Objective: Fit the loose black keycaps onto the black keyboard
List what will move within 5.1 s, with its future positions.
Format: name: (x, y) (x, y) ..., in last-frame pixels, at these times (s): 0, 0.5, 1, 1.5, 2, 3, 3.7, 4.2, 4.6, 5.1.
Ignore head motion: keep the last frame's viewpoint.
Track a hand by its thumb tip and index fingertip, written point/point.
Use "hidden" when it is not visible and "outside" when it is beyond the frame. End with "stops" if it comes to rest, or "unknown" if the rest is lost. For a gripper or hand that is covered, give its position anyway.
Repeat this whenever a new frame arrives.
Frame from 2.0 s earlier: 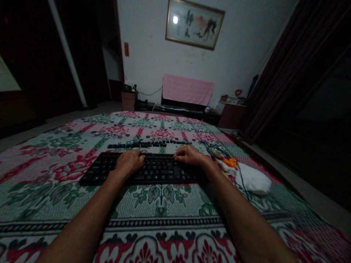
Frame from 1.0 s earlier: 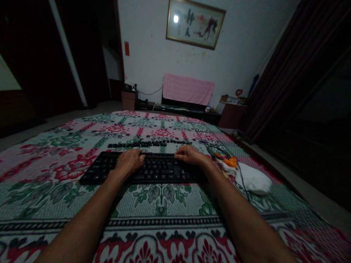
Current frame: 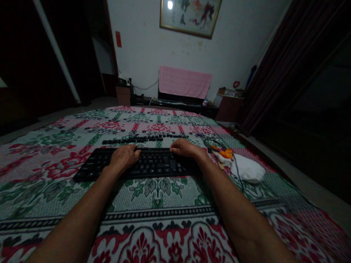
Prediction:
right hand: (172, 151)/(172, 154) (173, 152)/(172, 153) (172, 151)/(172, 154) (172, 151)/(172, 153) (172, 151)/(172, 153) (174, 154)/(169, 153) (174, 153)/(169, 153) (175, 154)/(170, 154) (174, 150)/(170, 151) (164, 141)/(161, 137)

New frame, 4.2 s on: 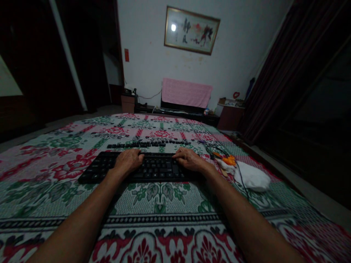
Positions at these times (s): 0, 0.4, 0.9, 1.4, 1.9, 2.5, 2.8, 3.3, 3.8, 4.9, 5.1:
black keycap: hidden hidden (166, 144) (163, 144) (170, 147) (170, 154) (168, 155) stops
right hand: (178, 159)/(172, 159) (176, 155)/(172, 156) (167, 146)/(164, 143) (164, 146)/(163, 145) (172, 151)/(170, 148) (171, 159)/(169, 155) (170, 160)/(168, 156) (170, 159)/(167, 157) (170, 158)/(166, 157) (169, 159)/(166, 158) (169, 159)/(166, 161)

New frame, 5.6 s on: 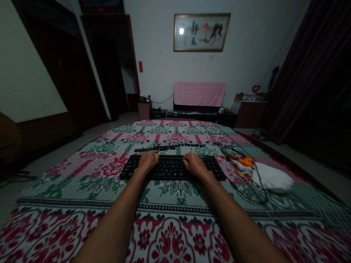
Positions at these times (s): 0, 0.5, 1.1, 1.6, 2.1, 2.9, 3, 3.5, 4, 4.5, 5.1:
black keycap: hidden hidden hidden hidden (176, 147) (175, 147) (174, 147) (179, 146) (182, 156) (182, 157) (178, 157)
left hand: (158, 154)/(158, 152) (137, 158)/(135, 157) (140, 158)/(137, 156) (151, 158)/(148, 153) (154, 159)/(152, 156) stops
right hand: (185, 160)/(184, 163) (185, 160)/(183, 162) (190, 159)/(188, 163) (190, 158)/(187, 161) (179, 149)/(174, 146) (176, 150)/(175, 148) (175, 150)/(175, 149) (179, 149)/(181, 149) (184, 160)/(182, 157) (184, 160)/(182, 158) (178, 160)/(177, 160)

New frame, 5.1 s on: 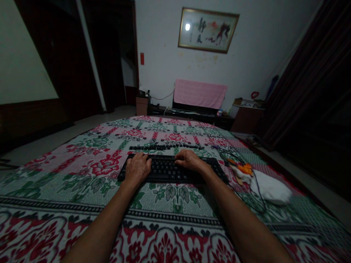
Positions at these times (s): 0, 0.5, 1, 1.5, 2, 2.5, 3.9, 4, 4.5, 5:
right hand: (177, 162)/(175, 162) (181, 160)/(177, 159) (182, 161)/(179, 162) (184, 159)/(181, 157) (183, 160)/(180, 159) (183, 161)/(179, 161) (179, 154)/(175, 154) (175, 152)/(171, 149) (171, 150)/(167, 147) (171, 151)/(169, 147)

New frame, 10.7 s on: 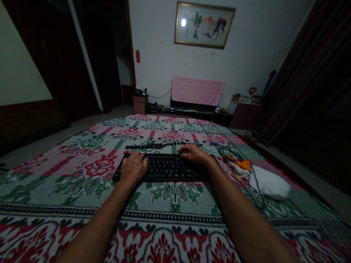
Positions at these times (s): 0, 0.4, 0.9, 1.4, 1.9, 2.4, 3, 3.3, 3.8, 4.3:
black keycap: (179, 153) (179, 153) (179, 154) (180, 154) (179, 155) (176, 156) (176, 156) (175, 156) (174, 155) (172, 156)
right hand: (182, 156)/(178, 153) (183, 157)/(178, 153) (183, 157)/(177, 155) (181, 155)/(179, 154) (181, 157)/(179, 157) (180, 159)/(175, 157) (180, 158)/(175, 156) (178, 159)/(175, 156) (179, 157)/(174, 155) (179, 158)/(170, 157)

